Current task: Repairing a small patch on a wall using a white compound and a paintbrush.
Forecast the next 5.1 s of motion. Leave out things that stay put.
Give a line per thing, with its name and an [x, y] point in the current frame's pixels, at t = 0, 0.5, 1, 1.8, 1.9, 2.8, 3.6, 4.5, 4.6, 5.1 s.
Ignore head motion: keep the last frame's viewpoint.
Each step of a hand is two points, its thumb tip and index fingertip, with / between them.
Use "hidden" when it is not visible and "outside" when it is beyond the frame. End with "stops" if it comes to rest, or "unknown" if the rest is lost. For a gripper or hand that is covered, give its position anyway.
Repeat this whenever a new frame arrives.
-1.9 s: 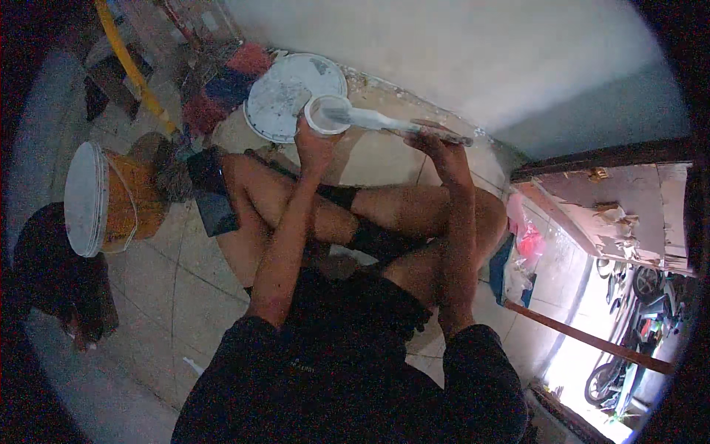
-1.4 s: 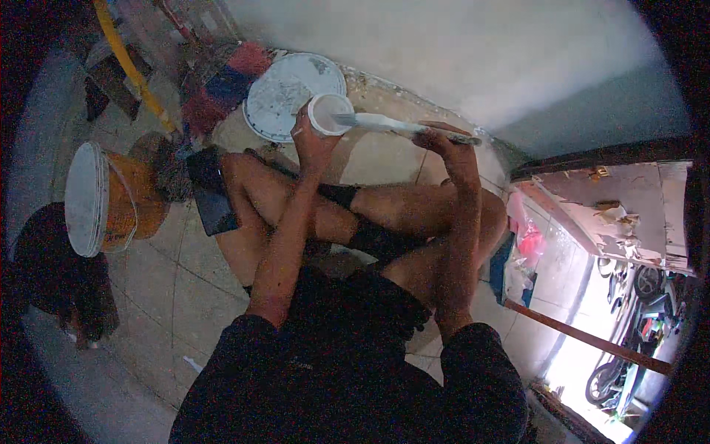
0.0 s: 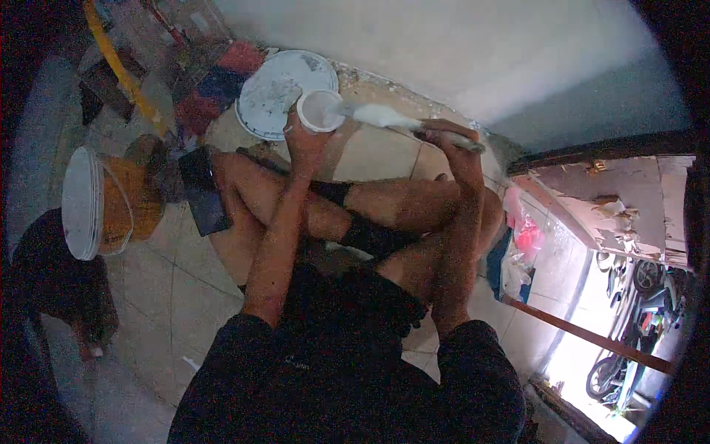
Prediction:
white paintbrush: [406, 123] [407, 114] [406, 123] [423, 62] [429, 52] [403, 74] [421, 87] [451, 56] [480, 27] [404, 94]
right hand: [431, 132]/[425, 127] [434, 120]/[427, 113] [425, 137]/[423, 125] [422, 62]/[424, 56] [428, 53]/[431, 47] [407, 83]/[411, 71] [423, 87]/[425, 82] [453, 62]/[460, 51] [487, 39]/[492, 27] [396, 103]/[403, 91]

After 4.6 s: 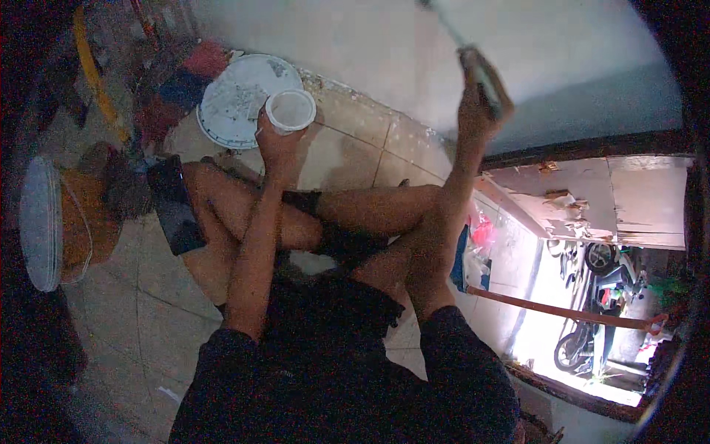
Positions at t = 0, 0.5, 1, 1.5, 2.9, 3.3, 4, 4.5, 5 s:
white paintbrush: [464, 51] [370, 104] [400, 60] [425, 46] [376, 75] [385, 88] [498, 49] [374, 95] [414, 52]
right hand: [468, 63]/[474, 52] [363, 113]/[369, 100] [394, 89]/[400, 68] [419, 62]/[426, 47] [379, 97]/[379, 83] [385, 122]/[377, 100] [484, 74]/[497, 58] [373, 112]/[372, 96] [405, 84]/[413, 60]

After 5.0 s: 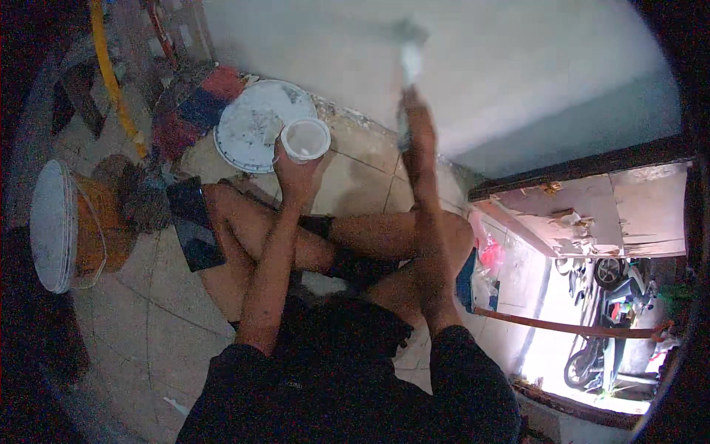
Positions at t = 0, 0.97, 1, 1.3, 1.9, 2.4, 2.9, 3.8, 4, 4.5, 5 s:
small white plastic cup: [305, 139] [287, 143] [301, 137] [288, 144] [292, 144] [300, 144] [293, 146] [293, 150] [288, 148] [292, 150] [291, 154]
white paintbrush: [408, 83] [364, 97] [370, 102] [350, 111] [345, 109] [441, 32] [343, 127] [381, 143] [427, 111] [405, 125] [406, 117]
left hand: [322, 146]/[291, 125] [312, 149]/[279, 128] [317, 146]/[286, 124] [307, 150]/[275, 130] [309, 152]/[279, 131] [320, 153]/[289, 130] [313, 154]/[281, 132] [310, 156]/[284, 135] [306, 157]/[281, 135] [313, 159]/[284, 136] [312, 161]/[285, 139]
right hand: [401, 114]/[407, 91] [378, 126]/[373, 103] [375, 133]/[367, 110] [350, 128]/[347, 108] [348, 132]/[339, 110] [434, 55]/[436, 24] [344, 145]/[338, 122] [387, 158]/[383, 139] [422, 134]/[425, 114] [400, 149]/[404, 128] [406, 135]/[406, 115]

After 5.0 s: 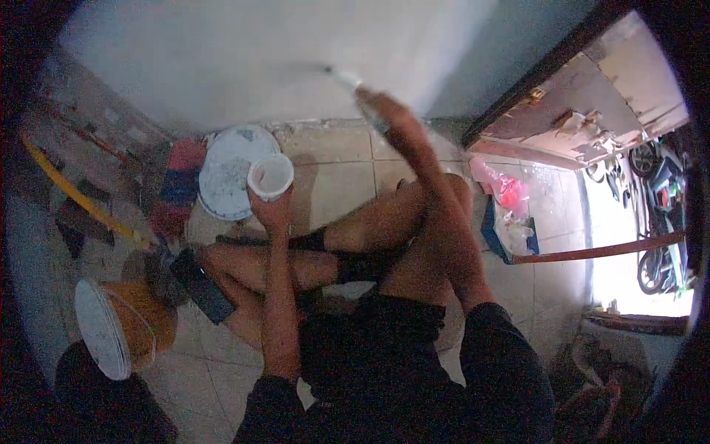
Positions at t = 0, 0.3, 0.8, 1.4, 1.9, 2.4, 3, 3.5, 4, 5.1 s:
small white plastic cup: [270, 176] [302, 166] [305, 170] [298, 171] [292, 168] [286, 170] [286, 168] [280, 169] stops
white paintbrush: [358, 93] [440, 50] [362, 119] [396, 102] [362, 130] [318, 127] [363, 124] [342, 114] [337, 121] [328, 132]
left hand: [291, 175]/[260, 165] [318, 176]/[289, 158] [324, 180]/[294, 158] [320, 178]/[292, 159] [314, 176]/[283, 160] [306, 175]/[276, 160] [307, 174]/[277, 159] [300, 175]/[266, 160] [298, 174]/[267, 161] [297, 170]/[266, 159]
right hand: [368, 111]/[357, 91] [434, 62]/[446, 40] [364, 139]/[361, 122] [395, 121]/[400, 102] [376, 136]/[374, 132] [328, 144]/[317, 128] [368, 144]/[359, 124] [349, 139]/[342, 115] [343, 140]/[336, 122] [340, 153]/[326, 133]

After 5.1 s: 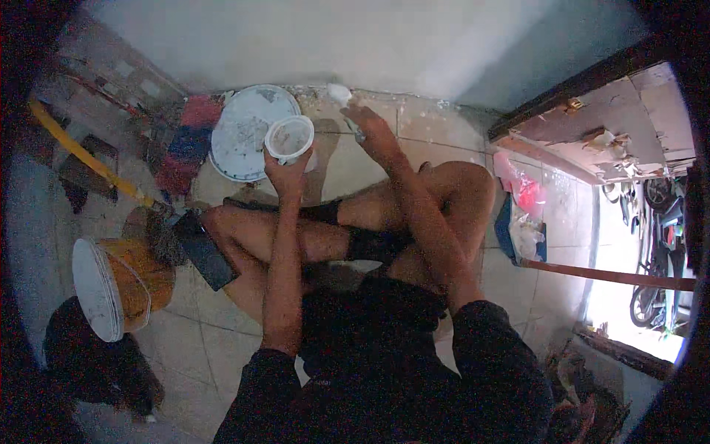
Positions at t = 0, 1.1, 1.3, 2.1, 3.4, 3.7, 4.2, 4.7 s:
white paintbrush: [346, 105] [359, 107] [358, 103] [410, 70] [333, 76] [333, 76] [344, 76] [353, 80]
right hand: [357, 128]/[344, 106] [364, 127]/[356, 106] [366, 116]/[358, 99] [423, 87]/[422, 72] [335, 72]/[335, 68] [324, 70]/[325, 69] [343, 79]/[341, 75] [347, 84]/[343, 80]

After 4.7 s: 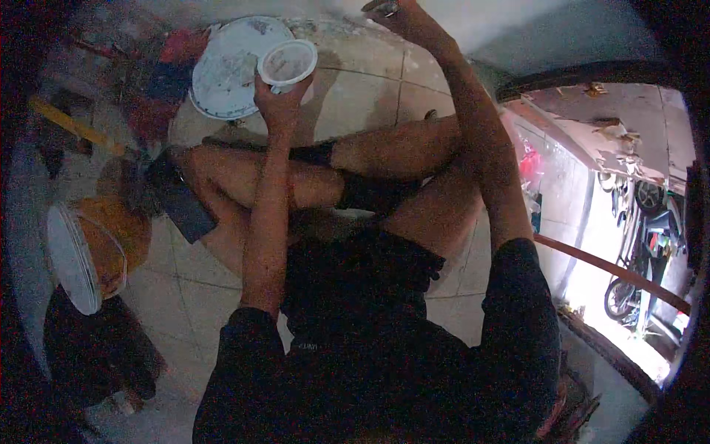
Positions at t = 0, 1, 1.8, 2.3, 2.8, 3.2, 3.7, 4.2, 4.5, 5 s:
small white plastic cup: [287, 63] [294, 57] [300, 54] [299, 56] [300, 56] [295, 57] [295, 57] stops
white paintbrush: [377, 9] [361, 16] [368, 18] [361, 9] outside [358, 30] [367, 1] outside [346, 33] [360, 13]
left hand: [314, 70]/[274, 55] [321, 63]/[283, 49] [327, 60]/[287, 44] [323, 63]/[284, 49] [323, 62]/[285, 47] [320, 65]/[281, 49] [319, 62]/[281, 50] stops
right hand: [370, 12]/[365, 8] [362, 17]/[356, 7] [368, 20]/[363, 11] [360, 9]/[353, 1] [414, 10]/outside [358, 61]/[354, 38] [373, 6]/outside [384, 22]/outside [354, 61]/[342, 40] [366, 25]/[362, 12]

